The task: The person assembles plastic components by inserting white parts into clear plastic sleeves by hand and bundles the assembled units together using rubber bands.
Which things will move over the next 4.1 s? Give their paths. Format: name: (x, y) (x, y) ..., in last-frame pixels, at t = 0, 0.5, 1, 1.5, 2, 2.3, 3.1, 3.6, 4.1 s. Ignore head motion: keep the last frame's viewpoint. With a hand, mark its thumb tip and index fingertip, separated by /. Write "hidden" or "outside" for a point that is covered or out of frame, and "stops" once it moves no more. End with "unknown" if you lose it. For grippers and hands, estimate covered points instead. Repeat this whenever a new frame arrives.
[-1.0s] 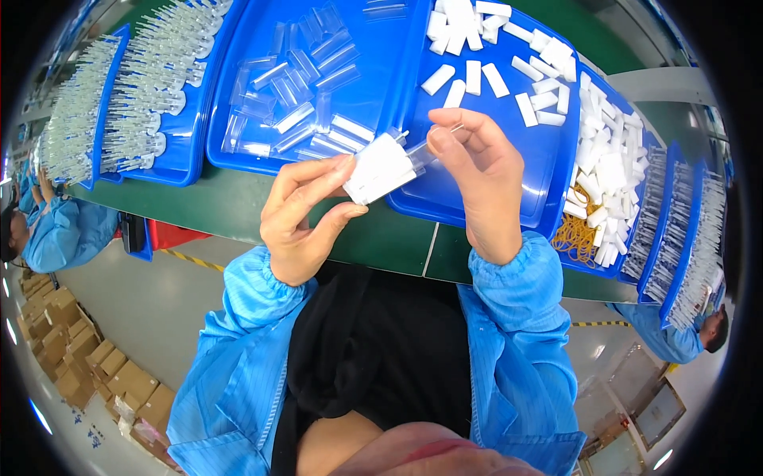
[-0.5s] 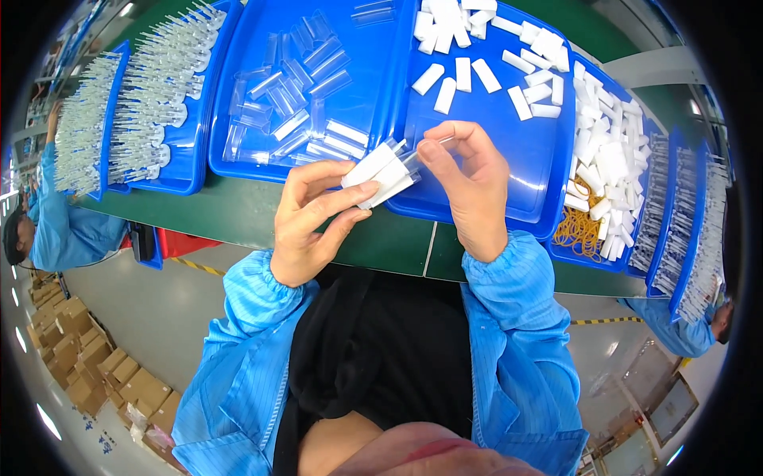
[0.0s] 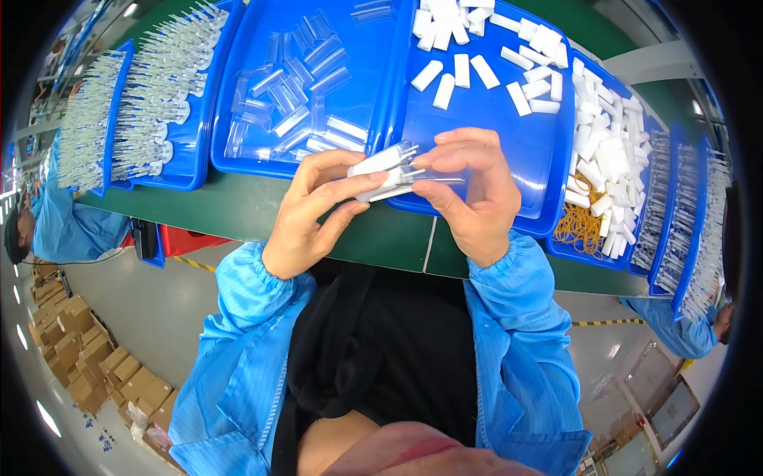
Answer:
bunch of white plastic parts in clear sleeves: (383, 174) (386, 171) (383, 173) (384, 175) (386, 186) (381, 184) (398, 183) (396, 183) (403, 184)
clear plastic sleeve: (436, 176) (430, 173) (417, 155) (408, 162) (397, 170) hidden hidden hidden hidden
left hand: (360, 203)/(381, 175) (366, 205)/(388, 170) (361, 200)/(372, 158) (361, 199)/(364, 156) (363, 206)/(367, 174) (360, 204)/(361, 170) (368, 189)/(374, 166) (359, 179)/(377, 176) (388, 202)/(388, 156)
right hand: (410, 188)/(433, 161) (411, 180)/(428, 161) (436, 154)/(437, 137) (424, 161)/(429, 147) (420, 176)/(424, 161) (410, 174)/(415, 162) (442, 165)/(434, 158) (450, 169)/(444, 147) (439, 197)/(451, 168)

